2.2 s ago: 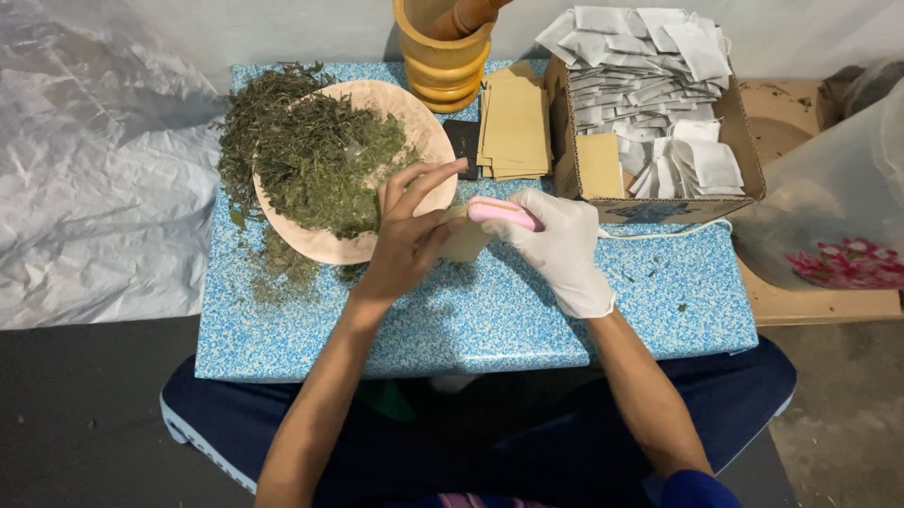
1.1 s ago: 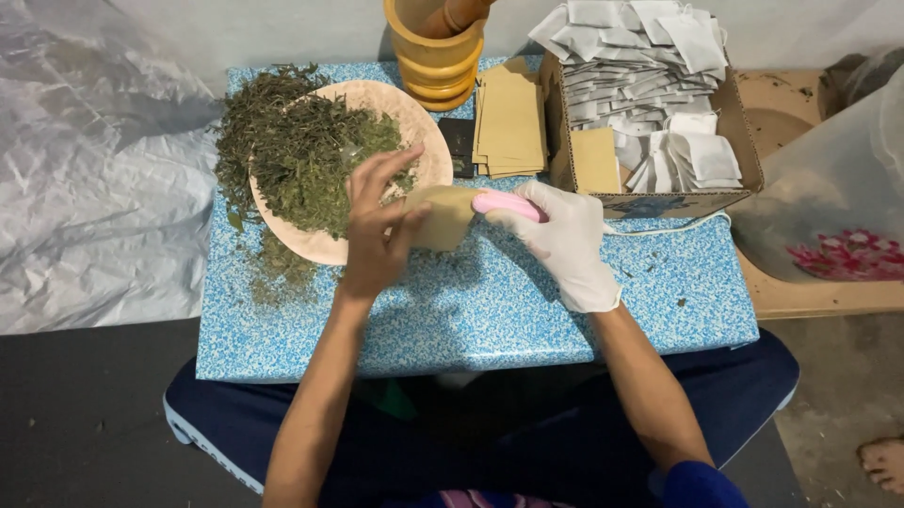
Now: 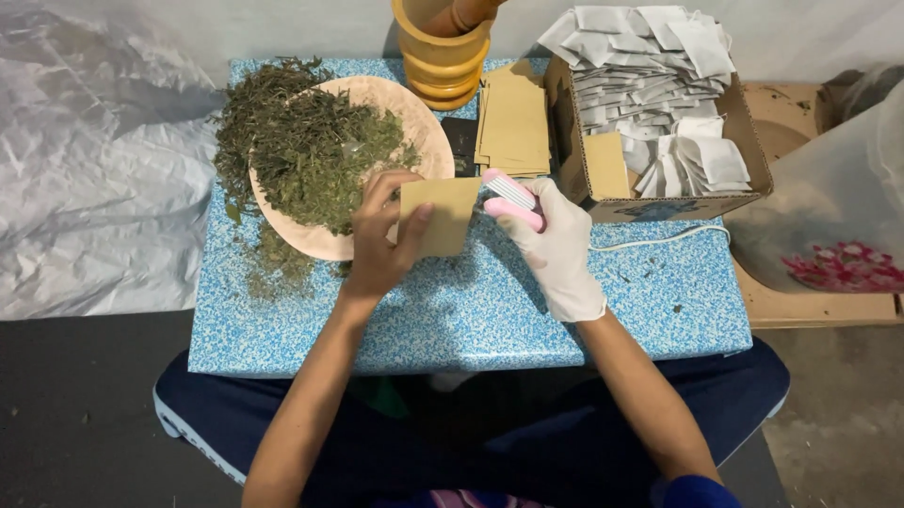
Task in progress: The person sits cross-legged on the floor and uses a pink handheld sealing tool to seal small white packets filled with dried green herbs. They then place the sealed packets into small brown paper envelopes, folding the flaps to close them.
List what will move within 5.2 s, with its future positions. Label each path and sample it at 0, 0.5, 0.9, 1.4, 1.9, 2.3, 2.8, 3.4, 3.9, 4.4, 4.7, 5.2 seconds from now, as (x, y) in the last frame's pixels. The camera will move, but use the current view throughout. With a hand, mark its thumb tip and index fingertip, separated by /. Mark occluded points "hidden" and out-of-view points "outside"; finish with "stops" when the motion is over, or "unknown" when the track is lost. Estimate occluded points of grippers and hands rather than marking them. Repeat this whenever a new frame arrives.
pink handheld heat sealer: (511, 200) (511, 201) (510, 204) (486, 213) stops
small brown paper envelope: (439, 216) (443, 218) (444, 220) (451, 222) (453, 224) (453, 226) (455, 227) (457, 226) (459, 227) (462, 226) stops
left hand: (433, 202)/(436, 206) (436, 205)/(441, 209) (438, 207)/(443, 211) (449, 211)/(449, 215) (450, 211)/(446, 218) (449, 214)/(449, 218) (454, 216)/(450, 220) (453, 216)/(447, 220) (457, 218)/(439, 236) (458, 219)/(456, 222) (460, 221)/(462, 218) (461, 223)/(464, 219)
right hand: (485, 214)/(514, 198) (476, 214)/(505, 197) (479, 217)/(508, 198) (454, 230)/(485, 198) (459, 235)/(488, 198) (457, 241)/(484, 201) (456, 247)/(483, 205) (456, 249)/(485, 205) (456, 248)/(484, 208) (456, 249)/(483, 208) (458, 247)/(485, 209) (463, 247)/(489, 207)

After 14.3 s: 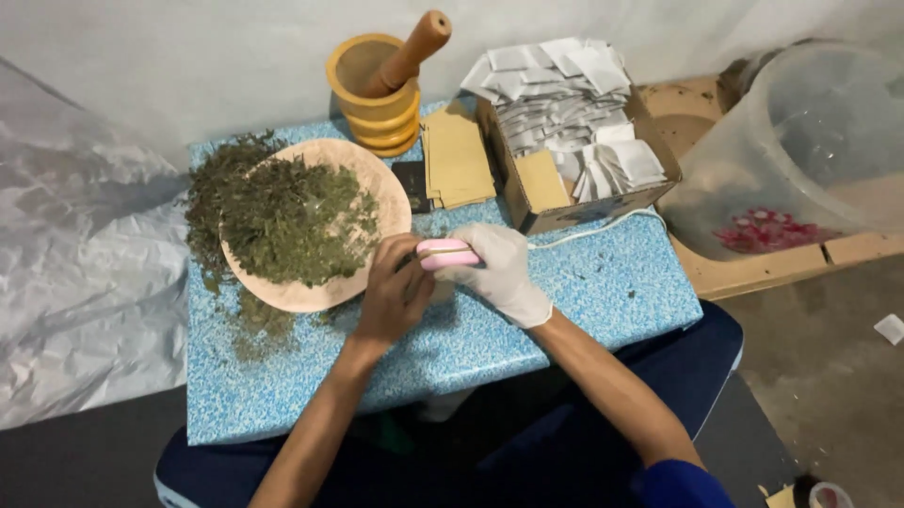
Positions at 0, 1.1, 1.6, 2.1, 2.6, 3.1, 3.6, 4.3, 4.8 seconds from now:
pink handheld heat sealer: (449, 253) (447, 254) (453, 246) (458, 240) (460, 239) (464, 237) (468, 236) (474, 229) (486, 222)
small brown paper envelope: (439, 272) (439, 273) (442, 267) (444, 262) (441, 262) (438, 259) (437, 257) (430, 249) (424, 242)
left hand: (438, 269)/(437, 258) (436, 266)/(433, 260) (444, 257)/(442, 247) (444, 251)/(441, 243) (446, 250)/(435, 249) (447, 248)/(431, 253) (444, 246)/(429, 251) (433, 236)/(420, 243) (425, 228)/(403, 240)
right hand: (427, 277)/(448, 250) (427, 278)/(447, 248) (432, 265)/(454, 242) (432, 257)/(457, 237) (439, 253)/(461, 236) (441, 252)/(467, 236) (444, 251)/(473, 235) (450, 242)/(480, 229) (462, 234)/(489, 222)

